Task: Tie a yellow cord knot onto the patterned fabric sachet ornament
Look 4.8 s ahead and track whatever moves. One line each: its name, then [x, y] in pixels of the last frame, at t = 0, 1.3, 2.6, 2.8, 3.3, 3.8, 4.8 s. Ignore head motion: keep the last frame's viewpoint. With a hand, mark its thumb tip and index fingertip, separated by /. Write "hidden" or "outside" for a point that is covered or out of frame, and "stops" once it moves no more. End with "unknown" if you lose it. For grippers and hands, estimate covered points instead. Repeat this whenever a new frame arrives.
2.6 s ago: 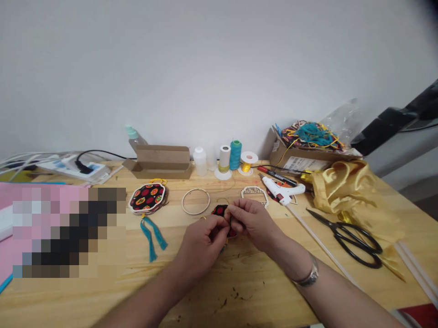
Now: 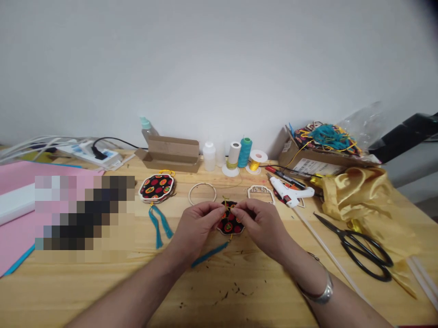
left hand: [227, 208]/[228, 211] [233, 214]/[236, 219] [232, 213]/[237, 218] [233, 214]/[236, 218] [229, 210]/[231, 214] [233, 221]/[239, 222] [235, 216]/[238, 213]
right hand: [235, 210]/[233, 217] [227, 210]/[228, 213] [231, 206]/[234, 214] [231, 211]/[233, 213] [239, 204]/[240, 210] [239, 203]/[241, 209] [234, 211]/[235, 215]

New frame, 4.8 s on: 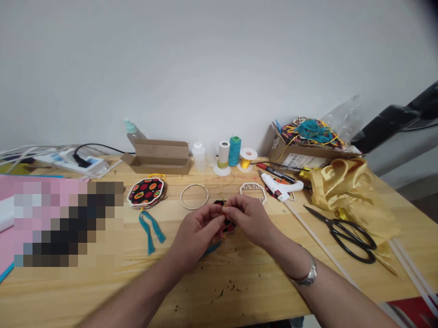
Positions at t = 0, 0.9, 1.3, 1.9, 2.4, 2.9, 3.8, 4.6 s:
left hand: [226, 215]/[229, 212] [224, 216]/[230, 211] [223, 214]/[227, 214] [225, 216]/[228, 217] [219, 209]/[220, 212] [219, 209]/[219, 212] [216, 207]/[215, 207] [225, 215]/[231, 221]
right hand: [225, 211]/[226, 214] [225, 210]/[225, 215] [225, 211]/[225, 213] [222, 211]/[226, 212] [225, 213]/[221, 213] [224, 212]/[223, 219] [217, 237]/[214, 234] [221, 207]/[223, 214]

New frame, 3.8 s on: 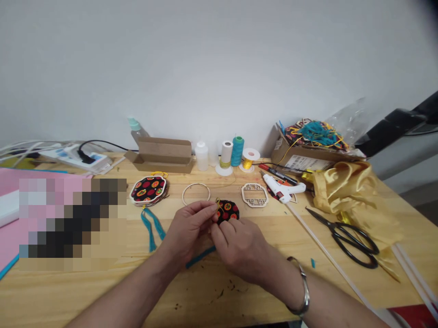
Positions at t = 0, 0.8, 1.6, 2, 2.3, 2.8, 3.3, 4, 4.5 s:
left hand: [218, 206]/[217, 206] [228, 214]/[233, 221] [228, 214]/[231, 215] [226, 214]/[232, 216] [227, 214]/[231, 216] [227, 214]/[232, 217] [227, 214]/[234, 219] [227, 214]/[233, 222] [226, 213]/[226, 218]
right hand: [218, 236]/[216, 234] [224, 206]/[226, 214] [225, 207]/[227, 212] [222, 207]/[225, 214] [226, 209]/[227, 211] [223, 211]/[226, 214] [223, 206]/[228, 216] [222, 206]/[226, 215] [225, 210]/[226, 215]

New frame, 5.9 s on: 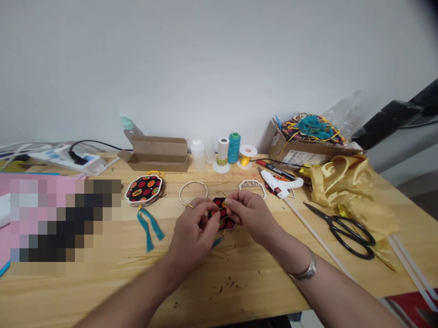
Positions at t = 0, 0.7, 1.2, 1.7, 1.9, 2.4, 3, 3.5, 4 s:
thin yellow cord: [223, 209] [221, 206] [221, 207] [218, 206] [218, 205] [213, 204] [219, 205] stops
left hand: [220, 214]/[223, 211] [223, 211]/[225, 213] [222, 211]/[226, 213] [217, 206]/[218, 211] [215, 204]/[216, 208] [215, 203]/[216, 206] [217, 207]/[219, 208] [223, 212]/[226, 216] [223, 211]/[224, 218]
right hand: [224, 201]/[228, 208] [222, 207]/[222, 211] [219, 206]/[224, 210] [220, 210]/[217, 212] [224, 205]/[222, 212] [220, 222]/[215, 215] [227, 201]/[223, 207] [219, 205]/[224, 211] [221, 203]/[226, 209]

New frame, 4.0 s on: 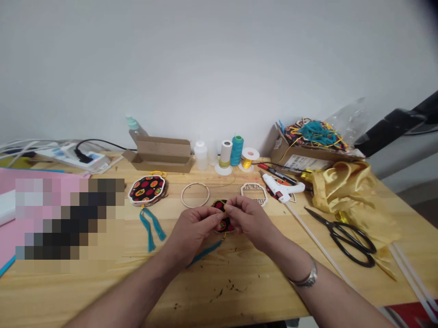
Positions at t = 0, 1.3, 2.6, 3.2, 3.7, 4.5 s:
left hand: [226, 214]/[227, 221] [223, 222]/[231, 217] [225, 215]/[229, 214] [223, 212]/[227, 213] [221, 210]/[222, 212] [220, 207]/[219, 207]
right hand: [224, 205]/[229, 212] [229, 204]/[232, 208] [224, 209]/[227, 214] [223, 208]/[227, 211] [223, 210]/[220, 210] [221, 225]/[219, 223]

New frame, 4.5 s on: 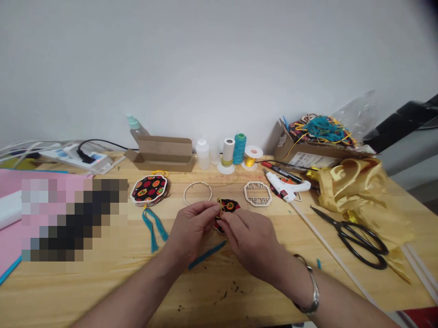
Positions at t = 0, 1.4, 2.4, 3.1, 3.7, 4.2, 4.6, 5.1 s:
thin yellow cord: [220, 209] [230, 209] [226, 208] stops
left hand: [222, 207]/[222, 208] [230, 217]/[234, 220] [226, 213]/[224, 226] [228, 215]/[233, 217] [228, 215]/[233, 216] [231, 217]/[237, 225] [229, 216]/[233, 216] [228, 214]/[232, 218]
right hand: [225, 225]/[222, 224] [228, 206]/[231, 209] [231, 198]/[222, 211] [226, 205]/[221, 218] [226, 207]/[225, 213] [226, 207]/[229, 217] [226, 207]/[228, 217] [225, 209]/[228, 212]

